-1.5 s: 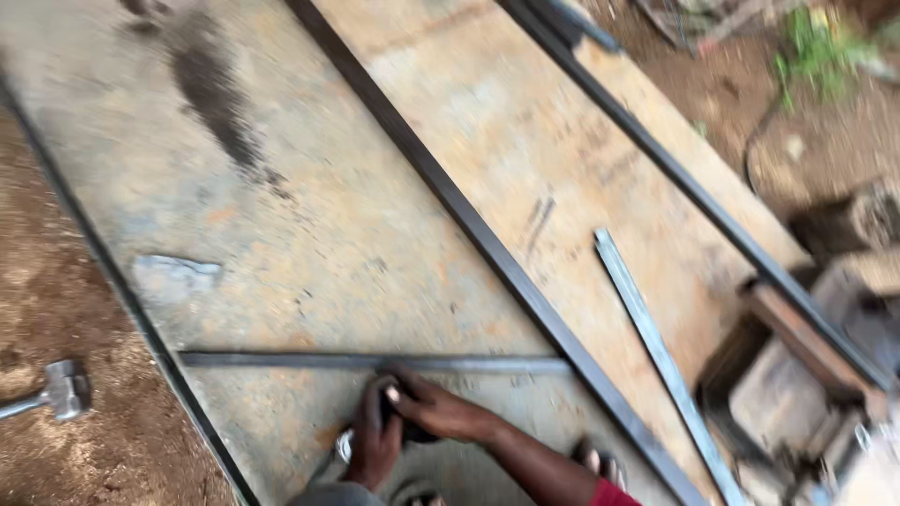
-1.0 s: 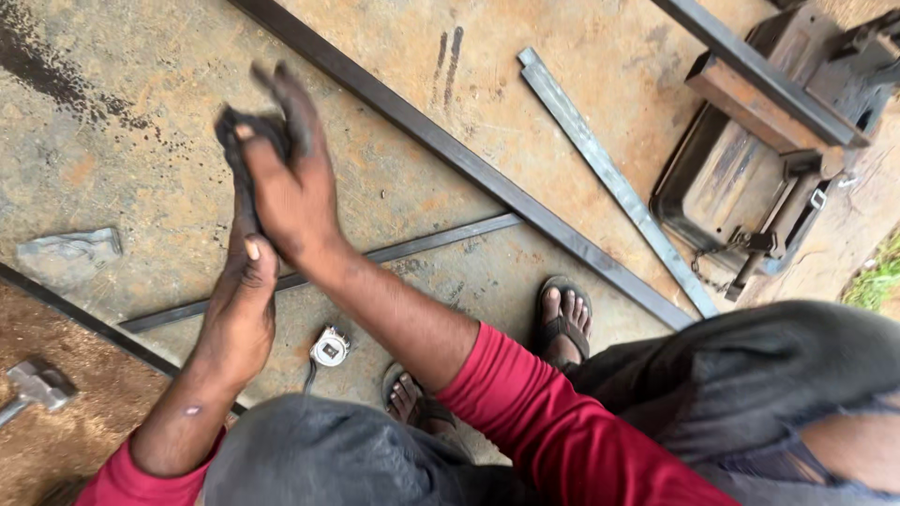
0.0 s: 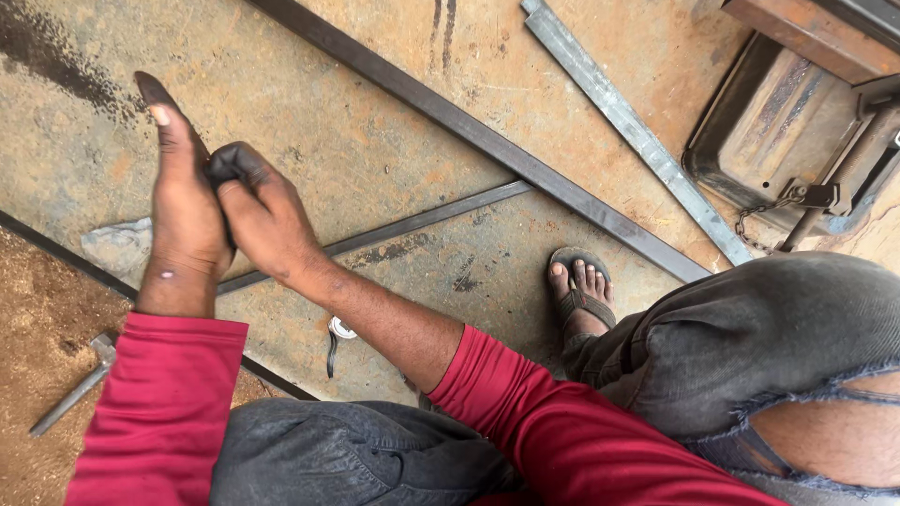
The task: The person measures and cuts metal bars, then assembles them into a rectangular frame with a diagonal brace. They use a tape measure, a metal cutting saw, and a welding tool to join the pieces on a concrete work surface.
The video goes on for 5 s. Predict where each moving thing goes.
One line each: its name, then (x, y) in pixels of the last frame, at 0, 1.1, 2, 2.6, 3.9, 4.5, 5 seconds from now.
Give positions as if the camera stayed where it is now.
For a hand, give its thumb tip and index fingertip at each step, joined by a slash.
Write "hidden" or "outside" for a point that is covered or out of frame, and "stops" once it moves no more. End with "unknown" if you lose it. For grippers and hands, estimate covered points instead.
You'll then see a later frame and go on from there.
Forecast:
dark dirty rag: (219, 171) (380, 319) stops
left hand: (150, 115)/(168, 98) (256, 174)/(244, 164) (255, 176)/(248, 168) (255, 175)/(247, 168) (376, 316)/(357, 290) stops
right hand: (227, 181)/(213, 172) (328, 214)/(328, 211) (319, 261)/(316, 252) (316, 263)/(315, 253) (383, 256)/(382, 249) (386, 261)/(384, 243) (385, 264)/(387, 249)

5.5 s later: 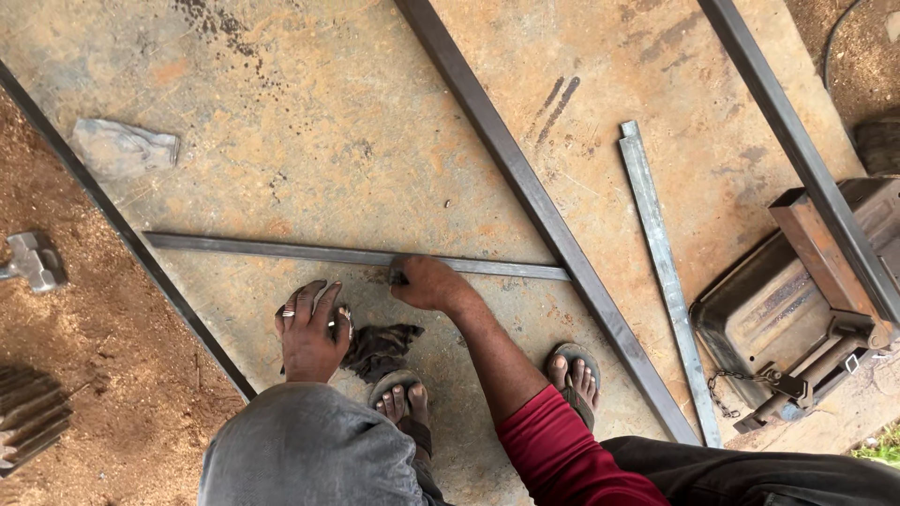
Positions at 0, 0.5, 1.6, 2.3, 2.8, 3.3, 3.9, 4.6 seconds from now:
short square steel bar: (360, 257) (349, 262) (723, 124) (728, 138) (713, 145) (717, 146) (744, 145) (746, 147)
left hand: (343, 314)/(337, 285) (309, 266)/(317, 239) (657, 106)/(682, 79) (660, 86)/(673, 71) (657, 99)/(688, 75) (661, 101)/(693, 81) (700, 121)/(719, 93) (704, 125)/(714, 98)
right hand: (398, 293)/(401, 275) (410, 277)/(414, 247) (804, 212)/(822, 190) (788, 209)/(801, 199) (763, 216)/(783, 194) (755, 221)/(793, 192) (774, 222)/(798, 210) (779, 226)/(801, 208)

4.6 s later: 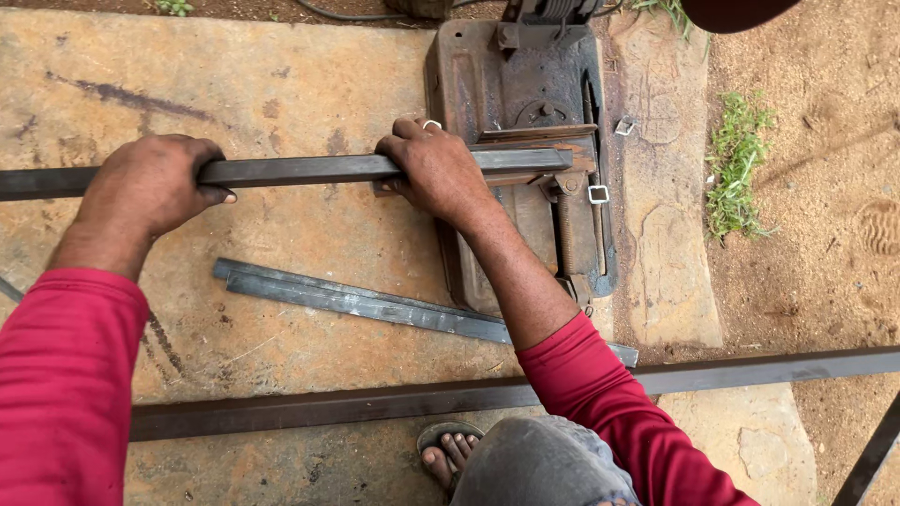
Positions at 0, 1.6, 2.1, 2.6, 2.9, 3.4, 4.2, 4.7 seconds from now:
short square steel bar: (281, 171) (134, 353) outside outside outside outside outside outside
right hand: (390, 183)/(382, 151) (239, 291)/(211, 270) outside (243, 493)/(219, 481) outside/(226, 495) outside/(220, 493) outside outside

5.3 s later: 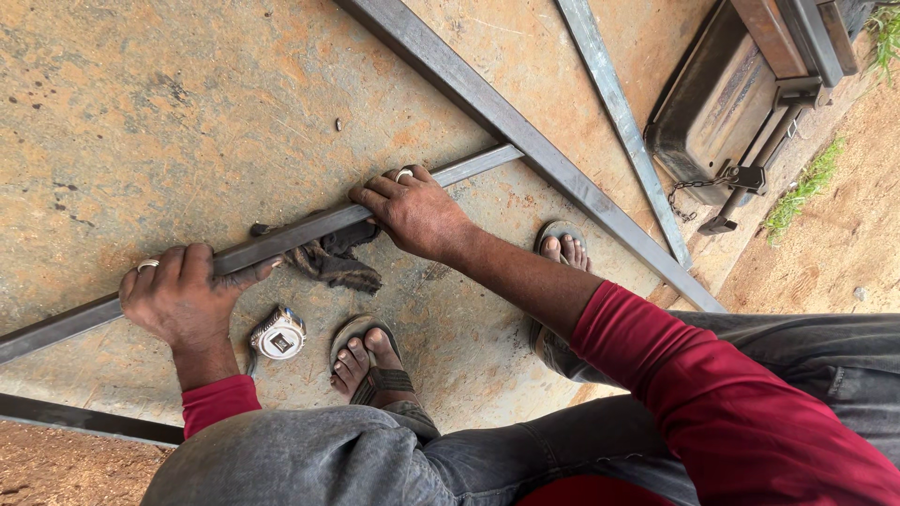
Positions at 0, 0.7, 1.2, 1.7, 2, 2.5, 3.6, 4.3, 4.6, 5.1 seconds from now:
right hand: (374, 223)/(355, 193) (375, 222)/(356, 191) (377, 224)/(357, 190) (397, 213)/(372, 186) (392, 212)/(371, 185) (393, 211)/(373, 185) (523, 170)/(529, 148) (520, 154)/(510, 156) (519, 154)/(507, 158) (517, 155)/(502, 158)

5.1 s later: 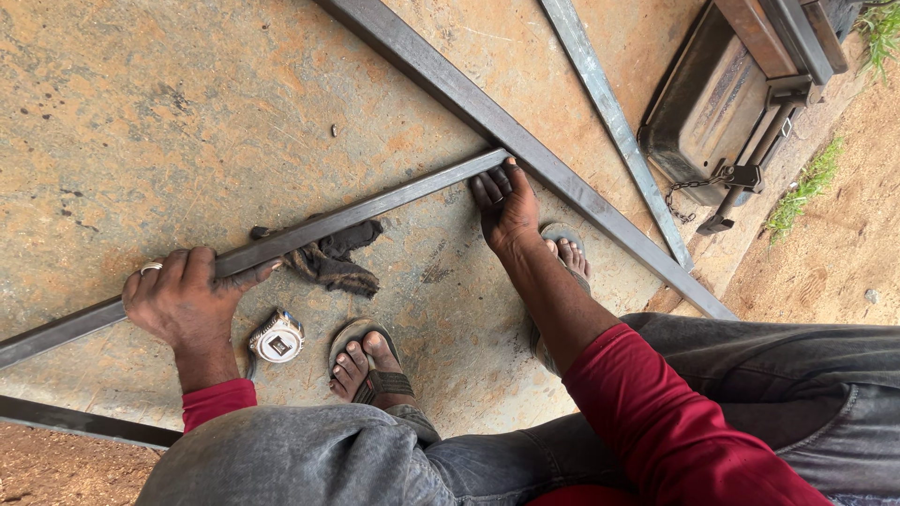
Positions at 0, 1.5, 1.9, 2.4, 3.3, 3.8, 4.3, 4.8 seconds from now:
left hand: (270, 269)/(207, 269) (268, 270)/(204, 267) (272, 267)/(204, 268) (271, 267)/(206, 268) (277, 264)/(207, 260) (286, 254)/(215, 234) (275, 259)/(213, 250) (265, 258)/(211, 242)
right hand: (512, 160)/(498, 163) (519, 151)/(503, 161) (519, 150)/(502, 160) (518, 150)/(502, 161) (519, 151)/(502, 161) (521, 136)/(509, 143) (513, 148)/(503, 158) (474, 185)/(482, 184)

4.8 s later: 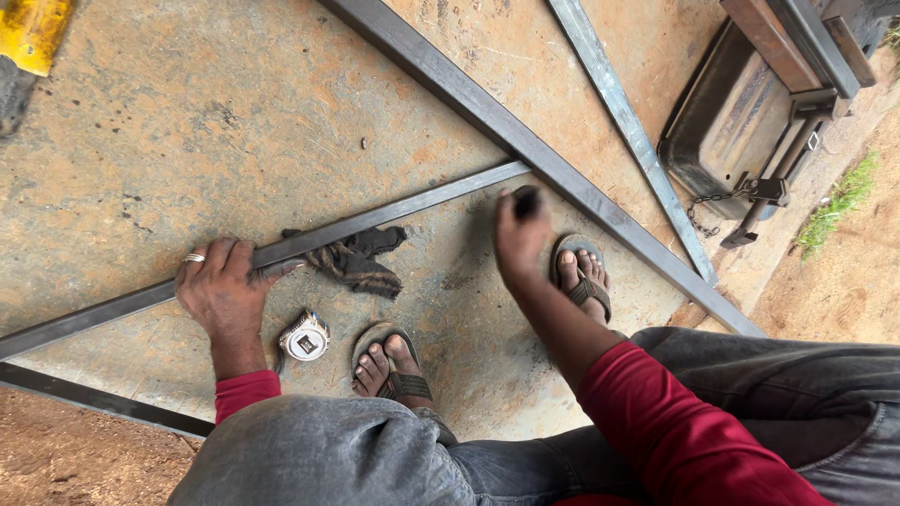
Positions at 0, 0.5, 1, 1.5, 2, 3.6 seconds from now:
dark dirty rag: (354, 261) (433, 348) (442, 326) stops
short square steel bar: (277, 252) (274, 254) (277, 254) (282, 253) (294, 233) (248, 273)
left hand: (295, 264)/(247, 247) (299, 265)/(248, 251) (297, 267)/(252, 258) (303, 265)/(257, 257) (293, 247)/(248, 229) outside/(13, 335)
right hand: (493, 197)/(502, 196) (413, 341)/(413, 319) (500, 198)/(517, 182) (525, 179)/(522, 180) (544, 151)/(547, 155) (210, 289)/(186, 258)

